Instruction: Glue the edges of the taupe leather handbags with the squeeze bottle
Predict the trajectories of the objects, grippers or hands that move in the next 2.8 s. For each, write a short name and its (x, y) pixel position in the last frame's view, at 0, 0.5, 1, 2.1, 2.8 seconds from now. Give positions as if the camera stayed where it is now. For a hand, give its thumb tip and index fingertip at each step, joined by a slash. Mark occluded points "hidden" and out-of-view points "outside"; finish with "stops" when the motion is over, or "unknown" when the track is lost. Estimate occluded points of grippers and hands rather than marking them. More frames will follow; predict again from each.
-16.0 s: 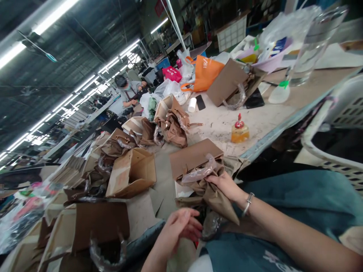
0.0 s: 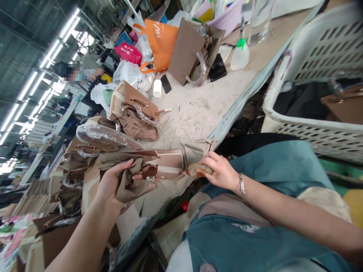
taupe leather handbag with fabric lining: (145, 168) (148, 159) (148, 157) (151, 152) (153, 150)
amber glue squeeze bottle with red nozzle: (199, 171) (198, 173) (198, 172) (202, 161) (201, 159)
left hand: (134, 164)/(138, 160) (140, 150)/(144, 148) (140, 149)/(144, 147) (144, 144)/(147, 141) (146, 142)/(150, 139)
right hand: (200, 170)/(200, 166) (207, 173)/(201, 171) (207, 174)/(200, 174) (208, 163)/(205, 158) (207, 160)/(203, 156)

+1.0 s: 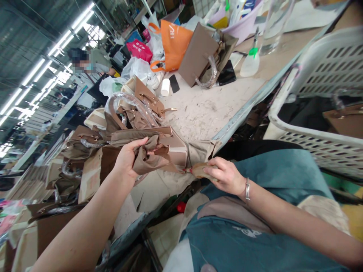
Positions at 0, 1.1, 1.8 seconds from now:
taupe leather handbag with fabric lining: (154, 151) (158, 146) (159, 144)
amber glue squeeze bottle with red nozzle: (201, 171) (206, 160) (206, 158)
left hand: (148, 142)/(152, 140) (152, 137)/(155, 135) (154, 136)/(158, 133)
right hand: (210, 173)/(204, 172) (211, 162)/(210, 158) (211, 160)/(208, 155)

